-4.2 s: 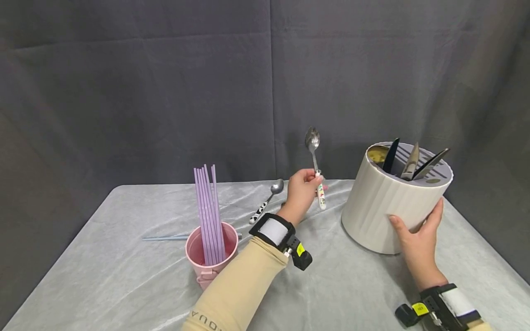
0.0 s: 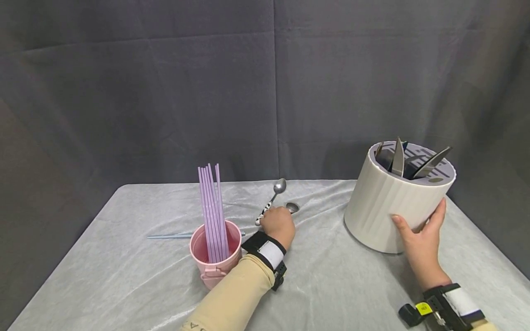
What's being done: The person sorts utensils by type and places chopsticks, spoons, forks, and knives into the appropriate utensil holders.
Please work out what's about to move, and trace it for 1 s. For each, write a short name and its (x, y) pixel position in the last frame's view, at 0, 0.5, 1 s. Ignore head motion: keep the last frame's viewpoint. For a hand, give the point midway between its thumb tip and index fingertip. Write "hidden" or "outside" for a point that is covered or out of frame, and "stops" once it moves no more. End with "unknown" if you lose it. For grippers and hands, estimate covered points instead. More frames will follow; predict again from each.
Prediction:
spoon with white handle: (289, 210) (310, 200) hidden
left hand: (283, 214) (308, 205) unknown

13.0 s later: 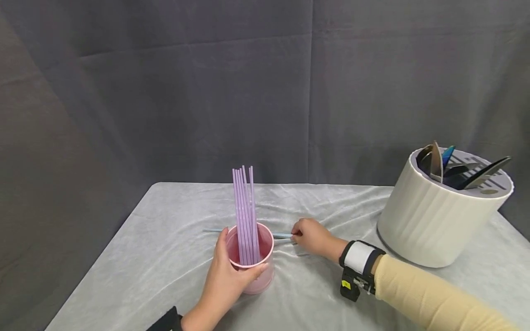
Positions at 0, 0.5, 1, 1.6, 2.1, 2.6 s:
light blue straw: (267, 235) (218, 231) (251, 214) (294, 192) (303, 180) hidden
right hand: (290, 233) (266, 234) (269, 232) (294, 208) (286, 206) unknown

